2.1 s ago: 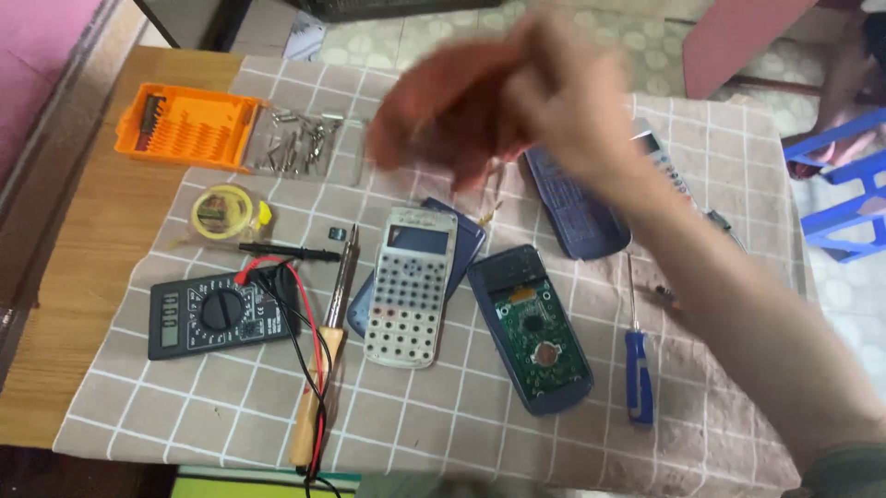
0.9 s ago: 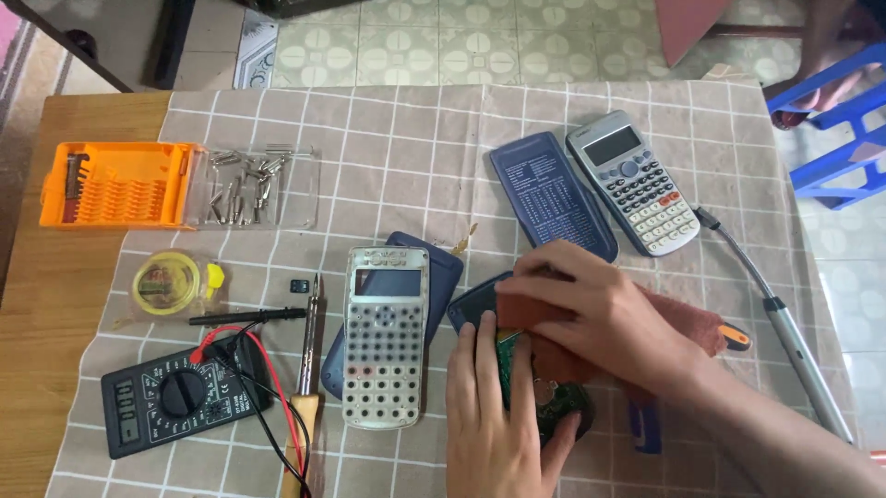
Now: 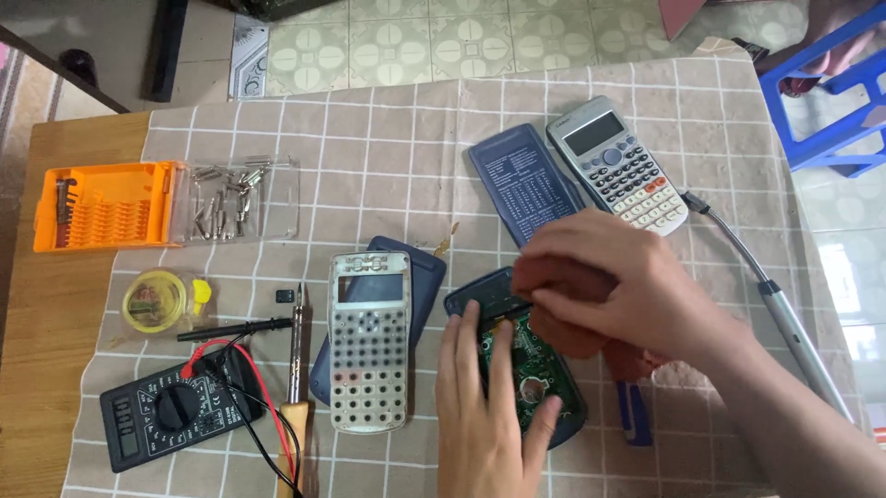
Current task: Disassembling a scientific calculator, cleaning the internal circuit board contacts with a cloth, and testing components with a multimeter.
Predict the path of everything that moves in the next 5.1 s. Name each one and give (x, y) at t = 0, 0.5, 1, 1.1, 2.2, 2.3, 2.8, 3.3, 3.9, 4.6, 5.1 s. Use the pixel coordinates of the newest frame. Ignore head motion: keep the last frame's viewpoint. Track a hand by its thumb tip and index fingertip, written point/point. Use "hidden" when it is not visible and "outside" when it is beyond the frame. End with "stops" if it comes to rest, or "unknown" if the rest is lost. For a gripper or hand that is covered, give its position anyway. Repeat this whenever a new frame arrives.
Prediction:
reddish-brown cleaning cloth: (574, 304) (586, 306) (661, 311) (658, 303) (601, 314) (602, 314) (655, 291) (585, 326) (594, 331) (596, 340) (607, 333)
left hand: (563, 395)/(515, 327) (554, 380)/(493, 321) (558, 377)/(503, 314) (555, 375)/(501, 313) (551, 373)/(503, 314) (551, 371)/(505, 314) (550, 372)/(506, 312) (553, 375)/(506, 314) stops
right hand: (554, 292)/(532, 238) (580, 270)/(558, 241) (513, 296)/(518, 285) (513, 291)/(518, 282) (511, 315)/(502, 281) (518, 304)/(508, 285) (520, 299)/(521, 287) (548, 296)/(539, 289) (539, 299)/(524, 271) (549, 291)/(533, 273) (539, 312)/(529, 302)

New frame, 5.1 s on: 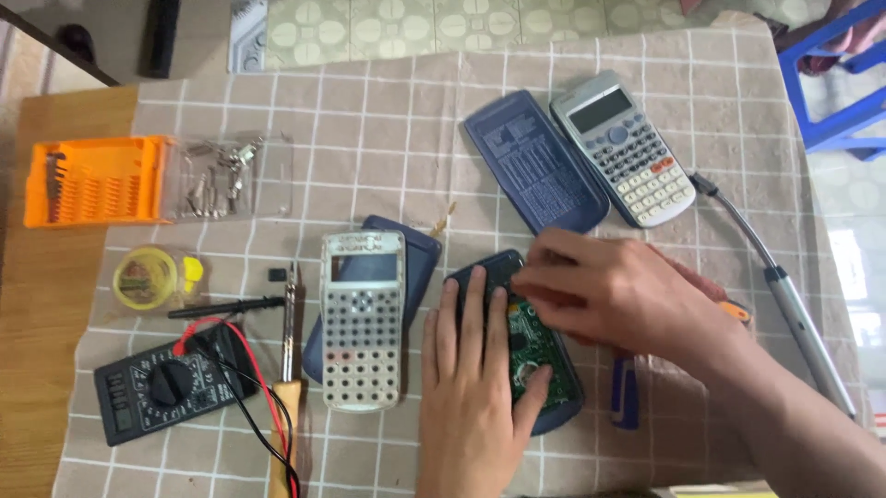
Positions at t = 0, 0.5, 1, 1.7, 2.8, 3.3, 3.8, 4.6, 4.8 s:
reddish-brown cleaning cloth: (602, 315) (589, 311) (674, 276) (596, 320) (584, 307) (590, 324) (672, 290) (602, 329) (601, 328)
right hand: (532, 294)/(522, 283) (538, 288)/(521, 288) (534, 286)/(519, 289) (534, 274)/(522, 271) (534, 297)/(517, 283) (534, 294)/(519, 280) (514, 286)/(514, 283) (530, 286)/(531, 286) (529, 294)/(533, 291)

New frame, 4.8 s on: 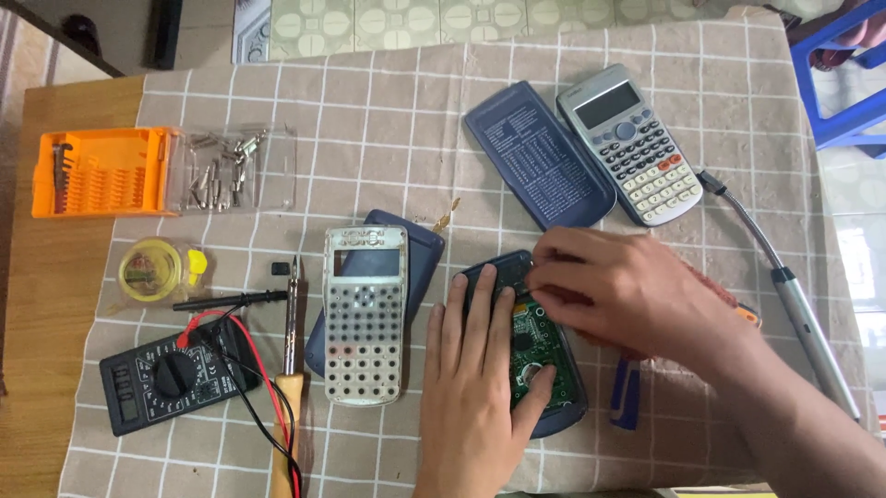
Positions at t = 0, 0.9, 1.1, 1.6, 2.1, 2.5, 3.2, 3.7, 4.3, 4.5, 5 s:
reddish-brown cleaning cloth: (602, 325) (604, 315) (606, 330) (686, 277) (684, 281) (687, 277) (599, 313) (602, 319) (606, 325) (607, 326) (606, 318)
right hand: (530, 290)/(534, 287) (552, 264)/(545, 257) (542, 278)/(542, 270) (532, 285)/(540, 285) (538, 282)/(553, 285) (533, 286)/(539, 284) (549, 257)/(545, 254) (552, 263)/(541, 256) (557, 262)/(551, 258) (556, 268)/(546, 262) (555, 263)/(543, 258)

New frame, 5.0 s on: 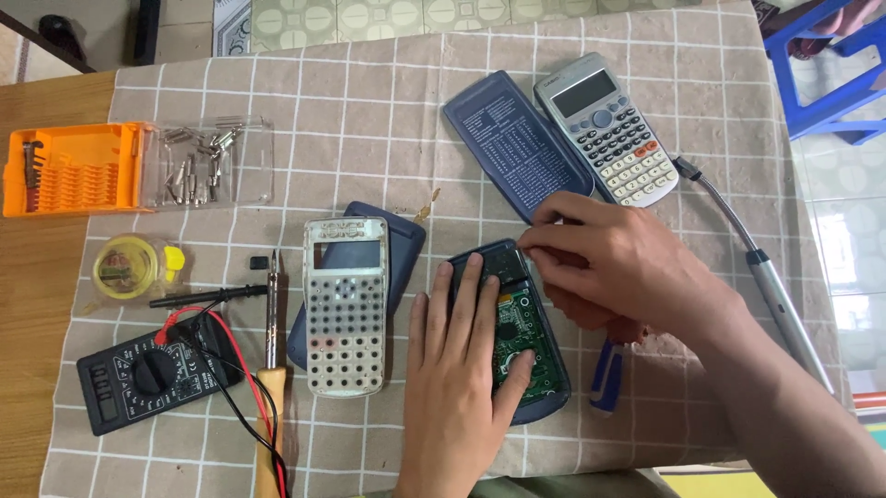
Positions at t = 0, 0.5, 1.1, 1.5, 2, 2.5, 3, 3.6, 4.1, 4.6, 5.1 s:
reddish-brown cleaning cloth: (584, 304) (584, 307) (652, 264) (660, 262) (591, 316) (593, 317) (590, 316) (593, 317) (590, 316) stops
right hand: (533, 251)/(522, 246) (529, 256)/(520, 252) (506, 276)/(520, 277) (510, 280)/(514, 278) (520, 268)/(520, 273) (509, 281)/(508, 272) (515, 265)/(516, 265) (517, 271)/(511, 266) (517, 271)/(515, 271) (531, 253)/(527, 251) (526, 259)/(526, 259)

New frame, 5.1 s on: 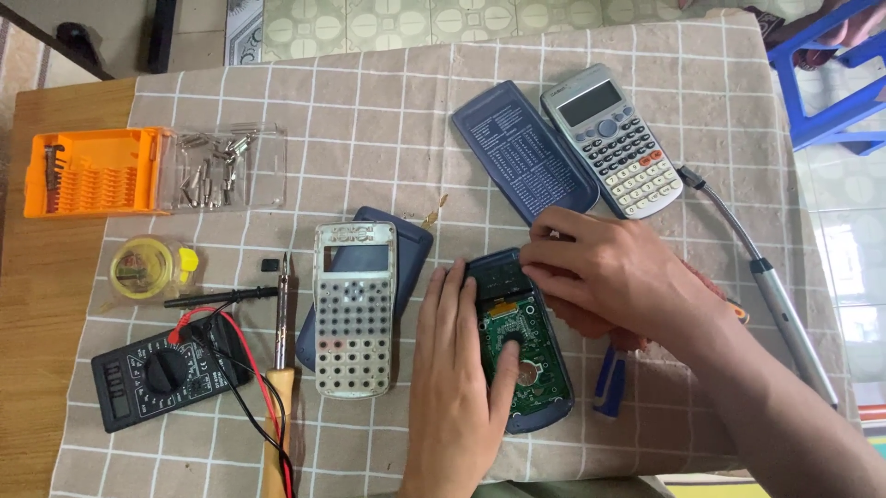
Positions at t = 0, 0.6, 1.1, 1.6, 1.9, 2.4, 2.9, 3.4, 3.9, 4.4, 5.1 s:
reddish-brown cleaning cloth: (588, 315) (667, 277) (595, 297) (653, 277) (646, 279) (644, 280) (643, 279) (638, 281) (645, 282) (650, 283) (656, 280)
left hand: (519, 340)/(477, 277) (499, 337)/(473, 283) (497, 336)/(474, 286) (498, 334)/(475, 284) (497, 335)/(477, 284) (497, 336)/(475, 286) (496, 335)/(474, 287) (493, 335)/(471, 287) (498, 338)/(476, 287) stops
right hand: (529, 264)/(530, 264) (509, 286)/(516, 288) (534, 293)/(521, 290) (505, 293)/(490, 286) (494, 304)/(494, 289) (494, 297)/(485, 287) (493, 290)/(488, 290) (495, 287)/(488, 283) (497, 299)/(493, 295) (507, 299)/(494, 294) (513, 286)/(500, 281)

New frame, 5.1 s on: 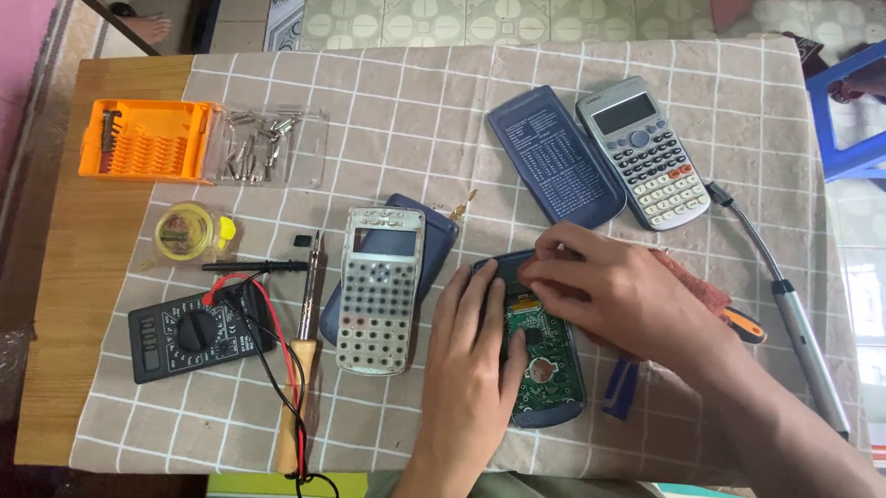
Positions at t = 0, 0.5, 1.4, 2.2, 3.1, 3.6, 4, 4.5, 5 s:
reddish-brown cleaning cloth: (681, 284) (679, 278) (606, 306) (617, 296) (623, 299) (612, 291) (613, 301) (632, 288) (617, 294)
right hand: (538, 278)/(526, 273) (538, 280)/(528, 280) (559, 264)/(548, 259) (548, 279)/(543, 280) (549, 286)/(544, 279) (552, 285)/(553, 282) (566, 283)/(566, 283) (557, 296)/(553, 289) (567, 291)/(572, 290)

